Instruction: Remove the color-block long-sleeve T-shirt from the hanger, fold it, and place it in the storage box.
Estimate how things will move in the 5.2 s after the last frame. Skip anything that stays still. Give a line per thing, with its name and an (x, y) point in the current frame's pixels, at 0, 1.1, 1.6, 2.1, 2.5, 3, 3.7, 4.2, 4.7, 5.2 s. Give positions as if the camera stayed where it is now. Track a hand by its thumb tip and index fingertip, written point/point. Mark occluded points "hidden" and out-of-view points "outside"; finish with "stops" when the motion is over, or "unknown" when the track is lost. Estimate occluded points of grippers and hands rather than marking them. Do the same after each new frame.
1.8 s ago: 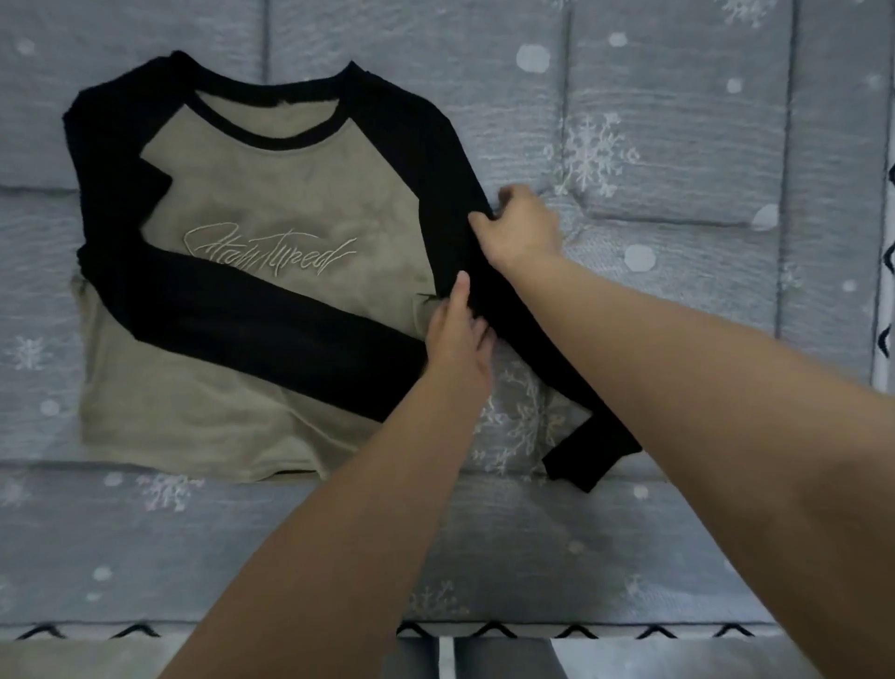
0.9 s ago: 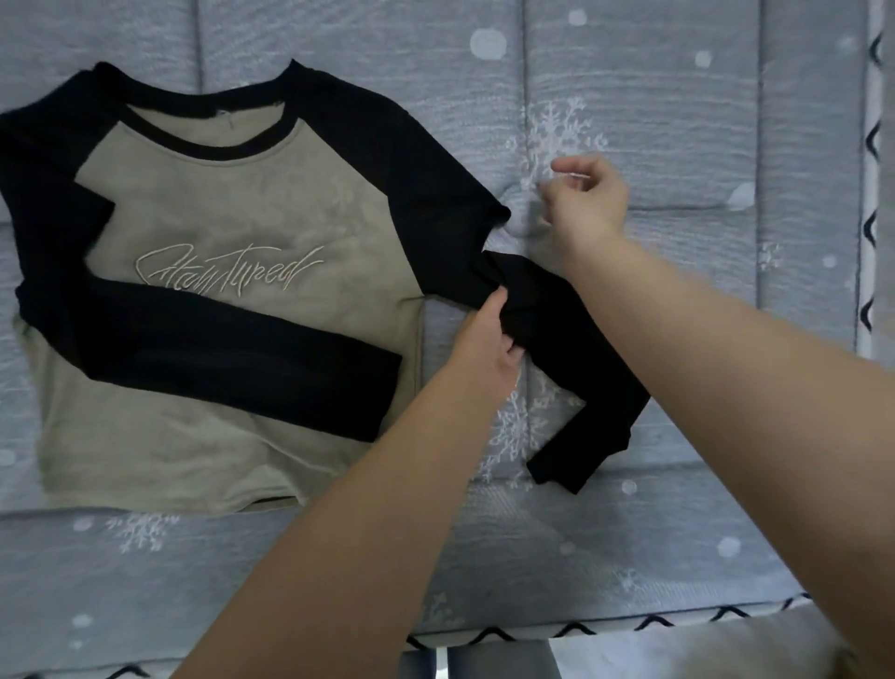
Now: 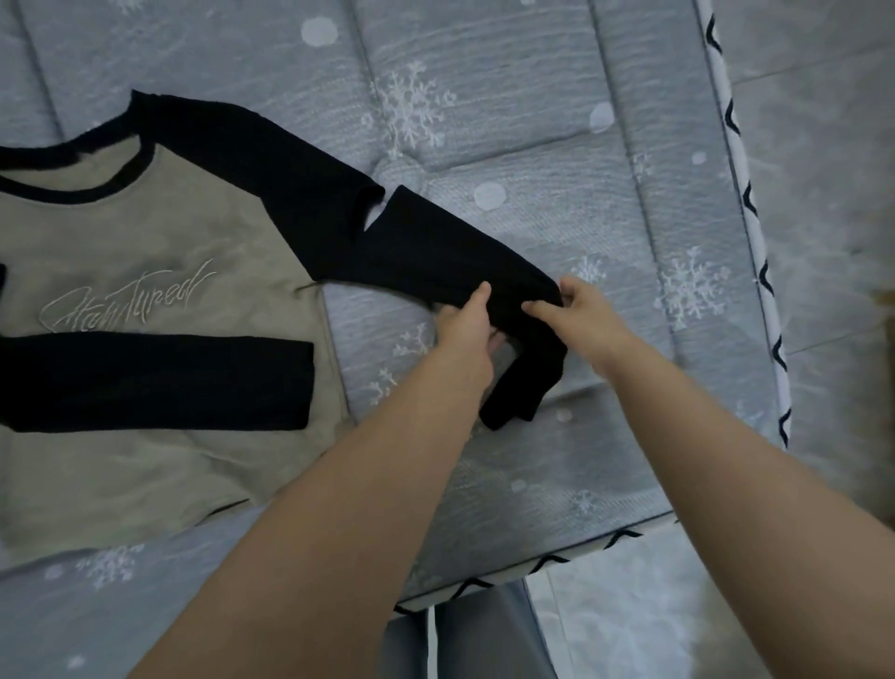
olive and black long-sleeve T-shirt: (161, 322) (224, 309) (227, 258) (223, 311) (133, 325) (112, 327) (56, 338) (101, 303) (98, 263) (136, 317)
left hand: (492, 287)/(480, 293) (560, 307)/(571, 343) (459, 194)/(460, 186) (572, 286)/(558, 260) (375, 149)/(418, 181) (44, 358)/(79, 348) (151, 308)/(141, 261) (296, 229)/(280, 223) (240, 172)/(236, 178) (251, 177)/(246, 185)
right hand: (524, 306)/(533, 308) (605, 328)/(596, 351) (617, 257)/(597, 271) (650, 255)/(632, 254) (407, 265)/(405, 224) (68, 417)/(28, 379) (356, 260)/(350, 268) (334, 190)/(349, 201) (262, 261)/(280, 229) (284, 285)/(300, 317)

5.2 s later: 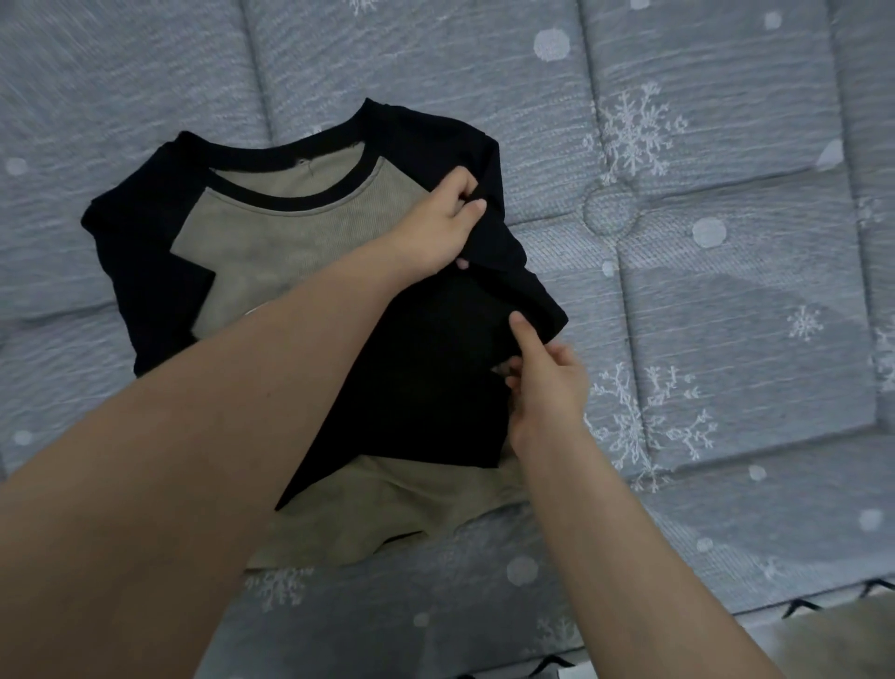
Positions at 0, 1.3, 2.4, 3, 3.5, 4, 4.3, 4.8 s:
olive and black long-sleeve T-shirt: (371, 343) (370, 341) (328, 343) (328, 353) (338, 348) (364, 335) (380, 344) (332, 336)
left hand: (482, 198)/(475, 206) (474, 180)/(476, 192) (335, 397)/(316, 367) (241, 430)/(225, 415) (330, 361)/(323, 344) (476, 193)/(441, 195) (472, 182)/(459, 180) (449, 359)/(431, 295)
right hand: (508, 316)/(524, 353) (475, 290)/(448, 282) (362, 367)/(391, 361) (375, 388)/(381, 363) (444, 288)/(411, 299) (500, 279)/(465, 272) (524, 295)/(514, 306) (455, 313)/(466, 260)

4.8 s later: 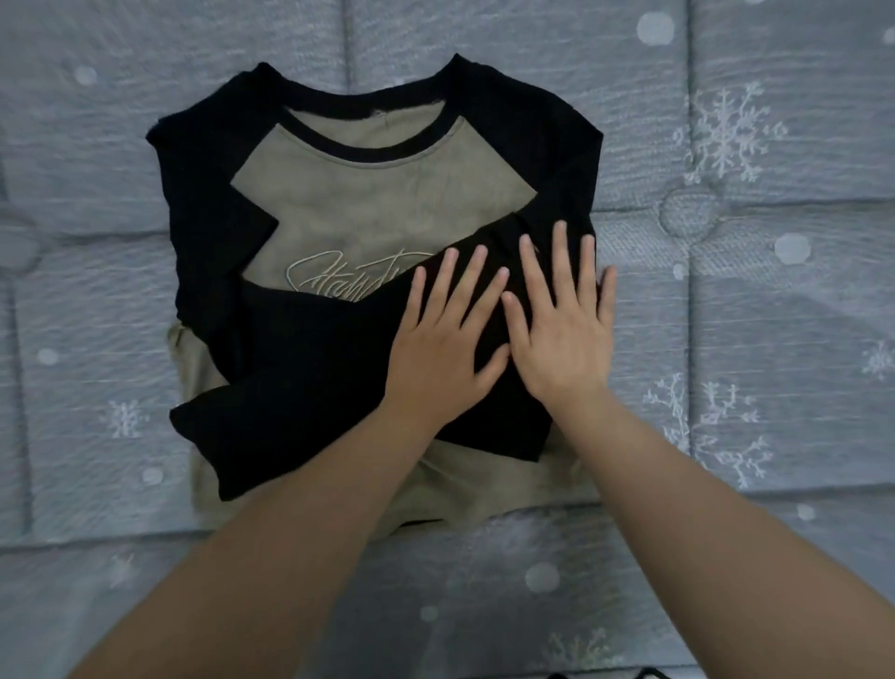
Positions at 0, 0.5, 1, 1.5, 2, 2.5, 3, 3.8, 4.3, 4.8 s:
olive and black long-sleeve T-shirt: (378, 301) (393, 306) (387, 313) (390, 383) (398, 417) (394, 436) (394, 436) (399, 428) (399, 447) (386, 460)
left hand: (500, 341)/(491, 272) (312, 156)/(289, 100) (220, 141)/(202, 115) (226, 446)/(230, 410) (250, 545)/(275, 501) (312, 431)/(304, 394) (340, 415)/(329, 351) (612, 511)/(546, 450) (615, 462)/(530, 441) (534, 471)/(513, 453)
right hand: (513, 294)/(534, 241) (510, 132)/(506, 83) (514, 141)/(510, 116) (567, 404)/(550, 391) (573, 524)/(554, 516) (430, 432)/(421, 368) (495, 406)/(498, 348) (565, 336)/(572, 304) (562, 357)/(565, 357) (548, 362)/(554, 353)

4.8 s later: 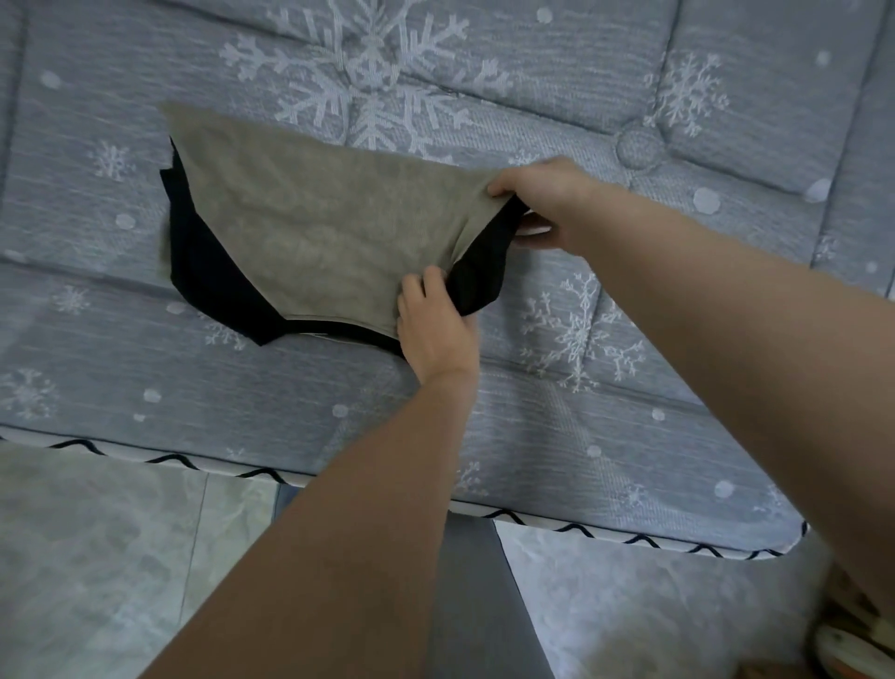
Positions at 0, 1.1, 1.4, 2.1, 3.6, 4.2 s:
olive and black long-sleeve T-shirt: (343, 235) (225, 224) (214, 216) (238, 222) (213, 216) (212, 222)
left hand: (459, 309)/(446, 286) (194, 240)/(178, 238) (162, 250)/(190, 263) (200, 237)/(184, 239) (215, 329)/(215, 314) (198, 339)/(203, 319)
right hand: (493, 193)/(500, 194) (217, 128)/(205, 118) (172, 98)/(204, 107) (195, 137)/(216, 120) (294, 231)/(335, 171) (319, 255)/(308, 224)

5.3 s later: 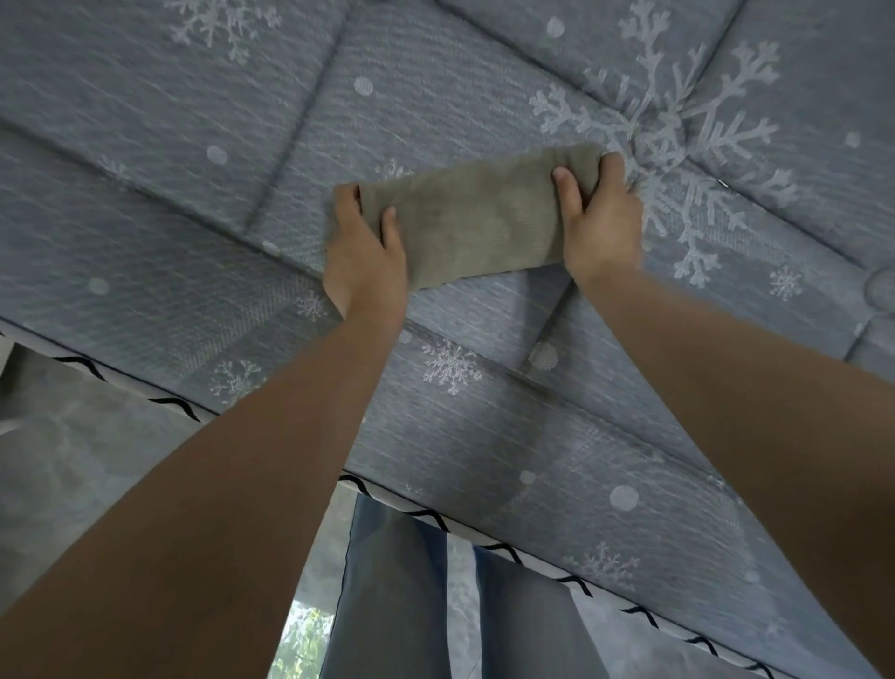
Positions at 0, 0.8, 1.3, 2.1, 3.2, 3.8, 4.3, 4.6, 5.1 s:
olive and black long-sleeve T-shirt: (480, 220) (487, 216) (501, 216) outside hidden hidden outside outside outside
left hand: (384, 208)/(355, 189) (451, 220)/(387, 184) (453, 203)/(400, 239) outside unknown
right hand: (564, 165)/(585, 181) (530, 191)/(583, 133) (544, 190)/(575, 205) unknown

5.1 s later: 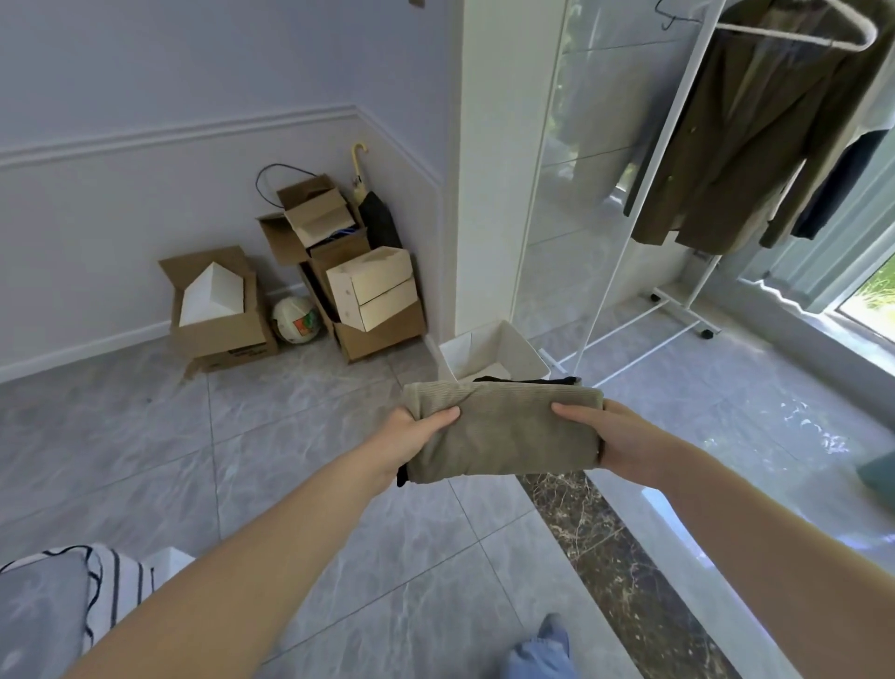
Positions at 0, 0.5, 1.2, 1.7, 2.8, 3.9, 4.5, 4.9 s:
olive and black long-sleeve T-shirt: (503, 428) (558, 379) (532, 325) (516, 287) (497, 341) (496, 408) stops
left hand: (461, 406)/(453, 407) (529, 362)/(516, 369) (508, 314)/(493, 320) (495, 280)/(482, 293) (481, 349)/(483, 341) (471, 409)/(468, 413) (472, 414)/(464, 420) (482, 411)/(470, 421)
right hand: (552, 409)/(544, 402) (592, 358)/(587, 359) (558, 309)/(557, 313) (538, 277)/(534, 278) (520, 335)/(507, 327) (506, 396)/(503, 393) (503, 393)/(503, 389) (503, 394)/(506, 400)

